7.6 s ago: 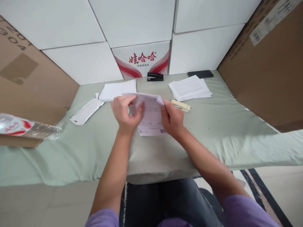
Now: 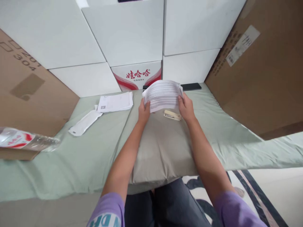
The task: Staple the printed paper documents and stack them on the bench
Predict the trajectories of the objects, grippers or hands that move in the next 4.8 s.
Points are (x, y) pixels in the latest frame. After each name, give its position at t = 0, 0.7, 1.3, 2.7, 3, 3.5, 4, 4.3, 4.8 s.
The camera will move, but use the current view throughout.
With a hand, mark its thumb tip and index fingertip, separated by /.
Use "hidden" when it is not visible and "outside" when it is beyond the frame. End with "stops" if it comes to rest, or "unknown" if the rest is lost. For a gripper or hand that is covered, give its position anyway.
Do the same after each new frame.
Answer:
thick stack of printed papers: (162, 96) (112, 87) (116, 101) stops
thin set of printed text sheets: hidden hidden hidden (115, 102) (120, 106) (122, 107) (133, 107) (139, 105) (137, 107)
left hand: (150, 101)/(148, 98) (127, 109)/(125, 115) (126, 110)/(127, 113) unknown
right hand: (178, 97)/(175, 98) (127, 85)/(126, 86) (121, 107)/(118, 98) (129, 107)/(130, 111) (148, 99)/(148, 103) (151, 98)/(151, 104) (151, 120)/(141, 112) (149, 121)/(142, 113) (148, 120)/(141, 113)

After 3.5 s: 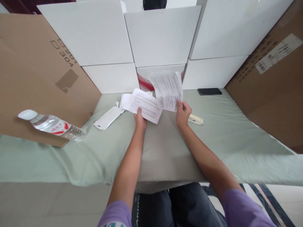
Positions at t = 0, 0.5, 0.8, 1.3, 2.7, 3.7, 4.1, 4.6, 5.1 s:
thin set of printed text sheets: (147, 106) (157, 107) (163, 106) (160, 108) (175, 118) (174, 118) (177, 120) (179, 126) (180, 126)
left hand: (140, 107)/(139, 104) (150, 106)/(149, 105) (152, 108)/(156, 108) (153, 108)/(155, 109) (165, 119)/(162, 114) (162, 115)/(160, 115) (160, 113)/(160, 115) (160, 112)/(157, 117) (161, 112)/(158, 117)
right hand: (180, 100)/(177, 106) (173, 121)/(163, 113) (171, 122)/(164, 113) (170, 121)/(164, 113) (189, 120)/(184, 119) (188, 121)/(184, 119) (197, 115)/(191, 112) (198, 115)/(191, 115) (198, 114)/(191, 116)

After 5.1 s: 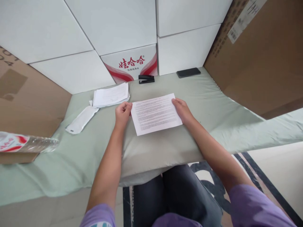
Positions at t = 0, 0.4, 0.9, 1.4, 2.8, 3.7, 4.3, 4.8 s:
thin set of printed text sheets: (156, 114) (157, 113) (154, 108) (153, 106) (144, 113) (144, 115) (144, 112) (141, 109)
left hand: (133, 103)/(132, 109) (134, 104)/(133, 109) (139, 109)/(137, 107) (143, 109)/(143, 107) (135, 115)/(134, 114) (134, 117)/(134, 114) (133, 116)/(133, 113) (132, 117)/(130, 115)
right hand: (171, 98)/(167, 102) (174, 97)/(173, 100) (170, 103)/(168, 103) (167, 103)/(164, 104) (170, 106)/(168, 104) stops

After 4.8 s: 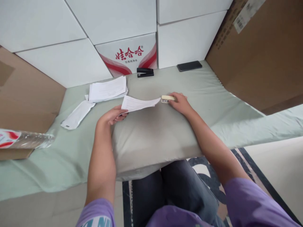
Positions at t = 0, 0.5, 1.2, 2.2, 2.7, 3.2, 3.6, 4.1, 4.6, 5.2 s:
thin set of printed text sheets: (140, 103) (142, 106) (144, 109) (144, 109) (147, 118) (146, 115) (145, 112) (147, 113) stops
left hand: (130, 112)/(128, 110) (131, 112)/(133, 108) (131, 110)/(132, 104) (132, 111)/(135, 106) (137, 122)/(137, 117) unknown
right hand: (169, 101)/(167, 98) (168, 100)/(167, 98) (168, 99)/(167, 97) (169, 100)/(167, 98) (169, 101)/(167, 98) (170, 101)/(167, 98) (170, 101)/(167, 98) (169, 100)/(167, 98) (169, 100)/(168, 96) (165, 85)/(163, 84)

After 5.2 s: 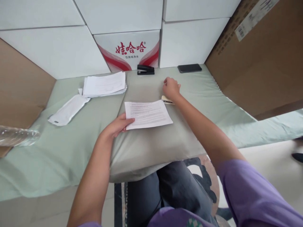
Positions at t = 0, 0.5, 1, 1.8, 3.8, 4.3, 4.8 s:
thin set of printed text sheets: (148, 114) (149, 115) (150, 120) (153, 119) (143, 108) (181, 82) (181, 83)
cream stapler: (169, 100) (167, 100) (169, 100) (171, 100) (179, 95) stops
left hand: (137, 121)/(137, 115) (137, 121)/(137, 115) (128, 112)/(123, 114) (163, 100)/(161, 98) (129, 85)/(127, 87) (140, 93)/(139, 93) (140, 93)/(139, 94)
right hand: (166, 84)/(163, 83) (165, 87)/(163, 86) (165, 88)/(162, 87) (161, 90)/(163, 86) (151, 95)/(151, 98) (192, 86)/(193, 85) (196, 86)/(203, 82)

